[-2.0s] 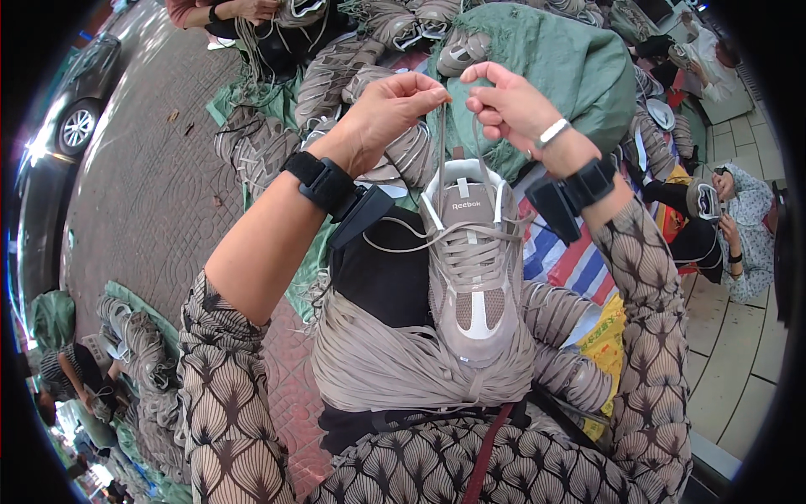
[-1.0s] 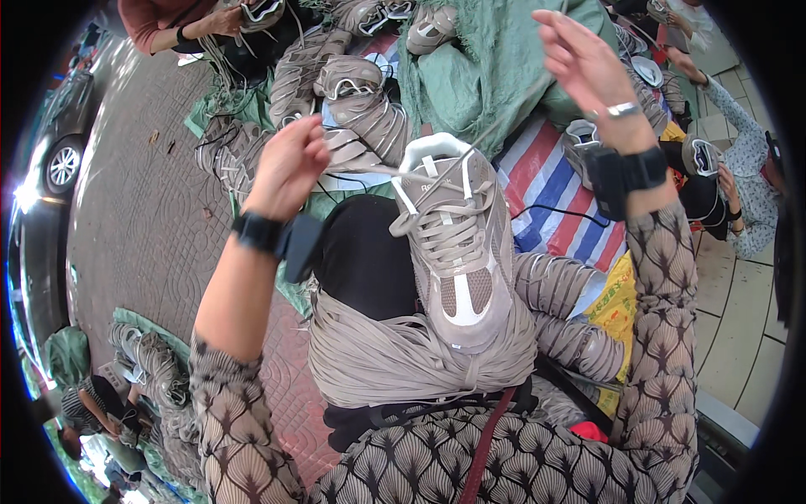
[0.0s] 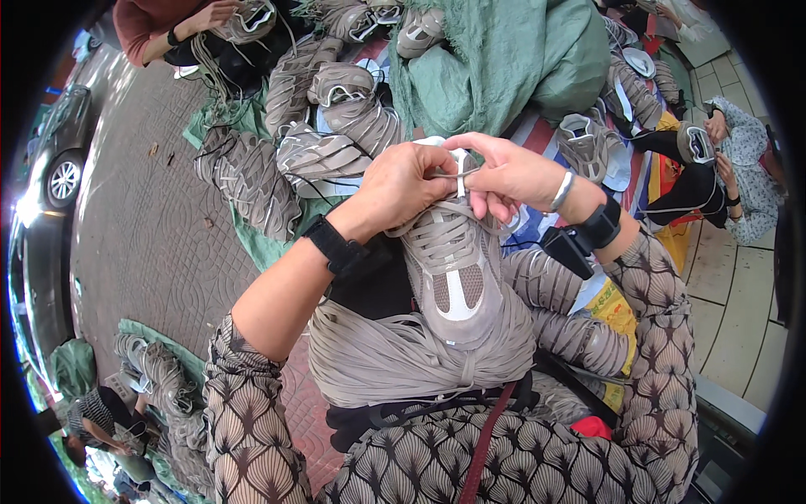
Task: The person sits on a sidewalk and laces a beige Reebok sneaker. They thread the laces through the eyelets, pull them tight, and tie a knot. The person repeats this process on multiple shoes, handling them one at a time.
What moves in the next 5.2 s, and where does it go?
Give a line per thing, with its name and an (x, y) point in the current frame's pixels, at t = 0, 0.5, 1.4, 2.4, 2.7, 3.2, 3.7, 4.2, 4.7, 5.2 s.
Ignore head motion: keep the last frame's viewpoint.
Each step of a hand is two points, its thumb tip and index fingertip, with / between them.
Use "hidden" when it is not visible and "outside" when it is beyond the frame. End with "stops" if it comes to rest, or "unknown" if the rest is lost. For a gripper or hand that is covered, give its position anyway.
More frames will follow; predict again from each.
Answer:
beige Reebok sneaker: (453, 247) (443, 244) (443, 247) (455, 248) (458, 248) (461, 246) (461, 243) (457, 240) (469, 248) (477, 242)
flat beige shoelace: (443, 217) (419, 209) (387, 226) (413, 251) (421, 249) (430, 258) (434, 222) (417, 212) (466, 229) (475, 241)
left hand: (448, 185)/(448, 173) (318, 176)/(314, 179) (306, 252)/(302, 249) (349, 175)/(357, 163) (398, 210)/(391, 209) (415, 210)/(405, 208) (418, 222)/(408, 205) (373, 123)/(363, 129) (437, 307)/(448, 253) (436, 239)/(432, 194)
right hand: (470, 180)/(451, 157) (484, 178)/(458, 166) (421, 213)/(418, 205) (447, 266)/(437, 262) (445, 264)/(438, 260) (442, 262)/(437, 259) (450, 218)/(446, 216) (439, 237)/(432, 230) (514, 244)/(520, 212) (501, 204)/(492, 189)

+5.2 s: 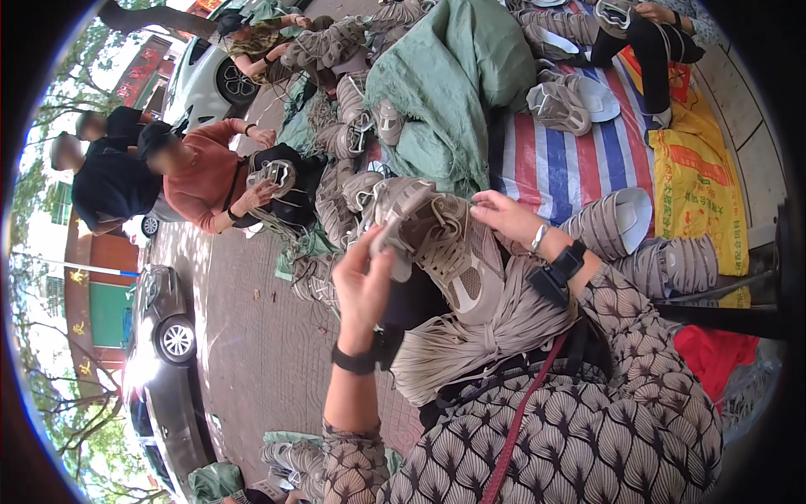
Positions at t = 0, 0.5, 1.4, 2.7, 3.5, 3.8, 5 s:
beige Reebok sneaker: (441, 246) (428, 233) (641, 230) hidden hidden hidden hidden
beige Reebok sneaker: hidden hidden hidden (367, 254) (355, 210) (378, 230) (428, 245)
flat beige shoelace: (438, 246) (392, 240) hidden hidden hidden hidden hidden
left hand: (399, 257)/(391, 234) (452, 319)/(455, 282) (397, 217)/(411, 174) (400, 265)/(399, 254) (365, 218)/(351, 211) (393, 254)/(378, 200) (405, 235)/(400, 220)
right hand: (471, 210)/(470, 204) (427, 152)/(411, 171) (631, 259)/(637, 254) (628, 195)/(626, 172) (391, 198)/(375, 156) (435, 215)/(403, 200) (483, 271)/(452, 267)

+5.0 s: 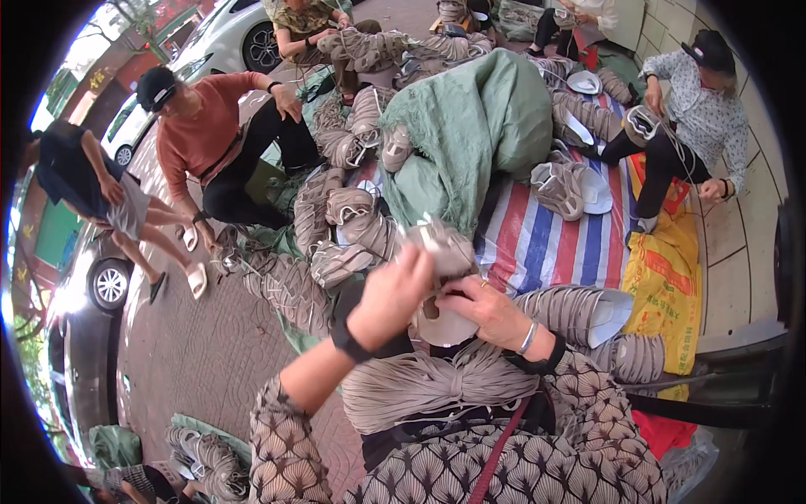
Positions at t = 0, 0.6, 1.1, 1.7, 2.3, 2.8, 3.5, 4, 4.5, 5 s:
beige Reebok sneaker: (443, 280) (436, 284) (436, 292) (431, 301) (411, 318) (346, 317) stops
flat beige shoelace: hidden hidden hidden hidden (500, 373) (509, 366) (460, 278) (443, 329) (441, 328) (506, 232)
left hand: (411, 262)/(414, 246) (452, 321)/(453, 291) (404, 219)/(416, 225) (418, 232)/(416, 227) (380, 290)/(381, 263) (491, 392)/(497, 380) (211, 447)/(238, 473) (421, 339)/(418, 356) (434, 339)/(416, 334) (559, 329)/(570, 275)
right hand: (470, 316)/(446, 305) (478, 330)/(468, 304) (468, 367)/(461, 332) (465, 362)/(449, 332) (504, 378)/(504, 367) (524, 357)/(535, 349) (581, 162)/(581, 160) (446, 337)/(433, 333) (445, 331)/(443, 334) (444, 187)/(443, 189)

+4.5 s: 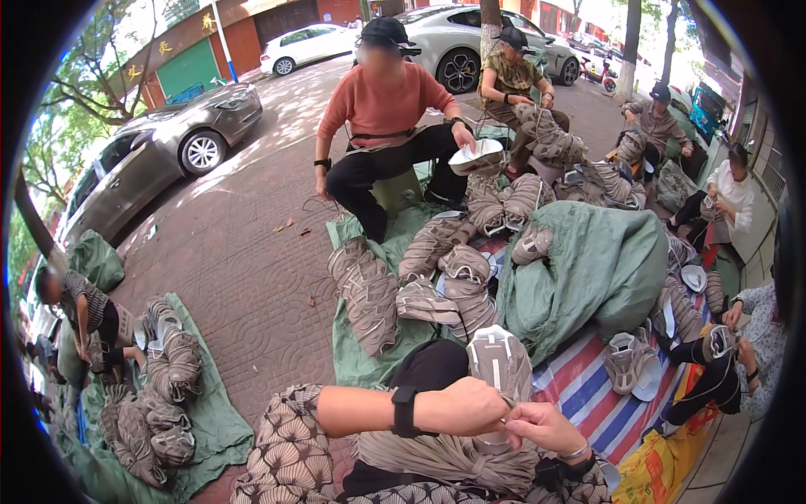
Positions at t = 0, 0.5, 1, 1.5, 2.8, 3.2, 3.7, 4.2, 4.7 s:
beige Reebok sneaker: (500, 372) (500, 372) (500, 372) (500, 372) (483, 378) (488, 381) (492, 387) (512, 392) (512, 392)
flat beige shoelace: (506, 421) (593, 378) (611, 428) (544, 416) (500, 394) (496, 394) (493, 391) (515, 390) (518, 390)
left hand: (496, 426)/(484, 414) (592, 467)/(625, 433) outside (527, 491)/(531, 484) (488, 395)/(485, 388) (487, 395)/(484, 388) (482, 390)/(479, 384) (457, 371)/(455, 380) (195, 345)/(194, 350)
right hand: (510, 425)/(504, 426) (563, 312)/(560, 312) (638, 295)/(638, 298) (548, 339)/(547, 338) (516, 389)/(517, 387) (507, 387)/(507, 385) (512, 387)/(512, 376) (602, 400)/(594, 403) (712, 400)/(711, 396)

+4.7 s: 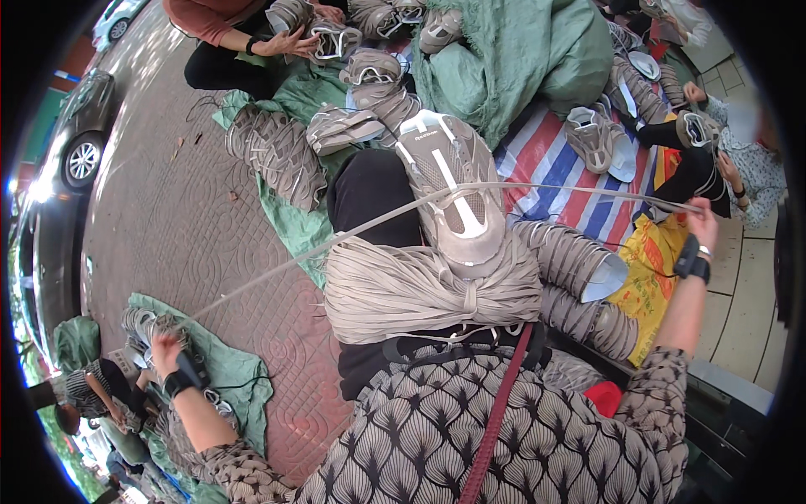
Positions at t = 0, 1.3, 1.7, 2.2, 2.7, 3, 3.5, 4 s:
beige Reebok sneaker: (453, 192) (415, 196) (418, 193) (417, 188) (426, 193) stops
flat beige shoelace: (453, 189) (427, 205) (430, 202) (416, 212) stops
left hand: (155, 360)/(158, 366) (405, 227)/(393, 236) (406, 221)/(398, 234) (408, 225)/(394, 233) (405, 232)/(396, 205) (416, 234)/(401, 219) (407, 211)/(393, 216) (408, 207)/(402, 211)
right hand: (690, 172)/(688, 167) (461, 183)/(462, 186) (464, 185)/(472, 192) (442, 200)/(443, 192) (443, 195)/(429, 179) (452, 210)/(438, 186) (457, 206)/(446, 191) (454, 205)/(439, 184)

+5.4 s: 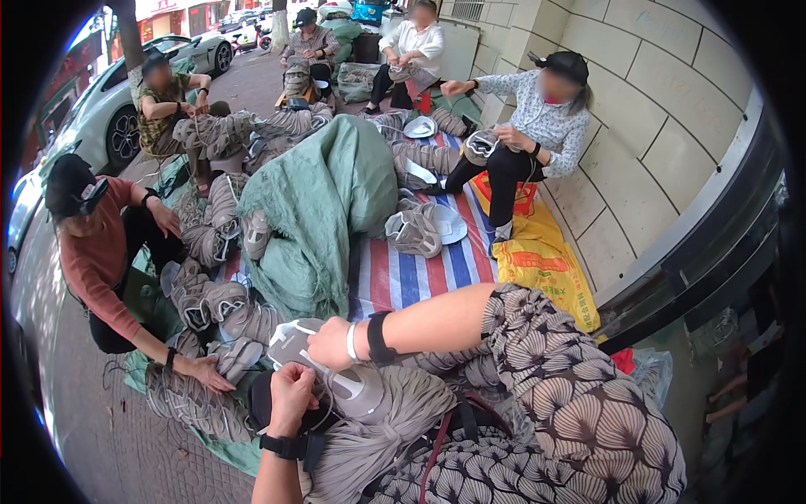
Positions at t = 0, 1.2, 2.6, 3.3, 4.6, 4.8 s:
flat beige shoelace: (321, 384) (304, 401) (290, 420) (310, 396) (313, 392) (308, 356)
left hand: (311, 369)/(312, 378) (245, 363)/(249, 369) (269, 386)/(267, 385) (199, 338)/(211, 326) (213, 288)/(232, 289) (236, 352)/(232, 346)
right hand: (329, 360)/(326, 355) (261, 349)/(261, 360) (278, 388)/(284, 404) (155, 186)/(159, 196) (254, 335)/(263, 353) (208, 257)/(208, 273)

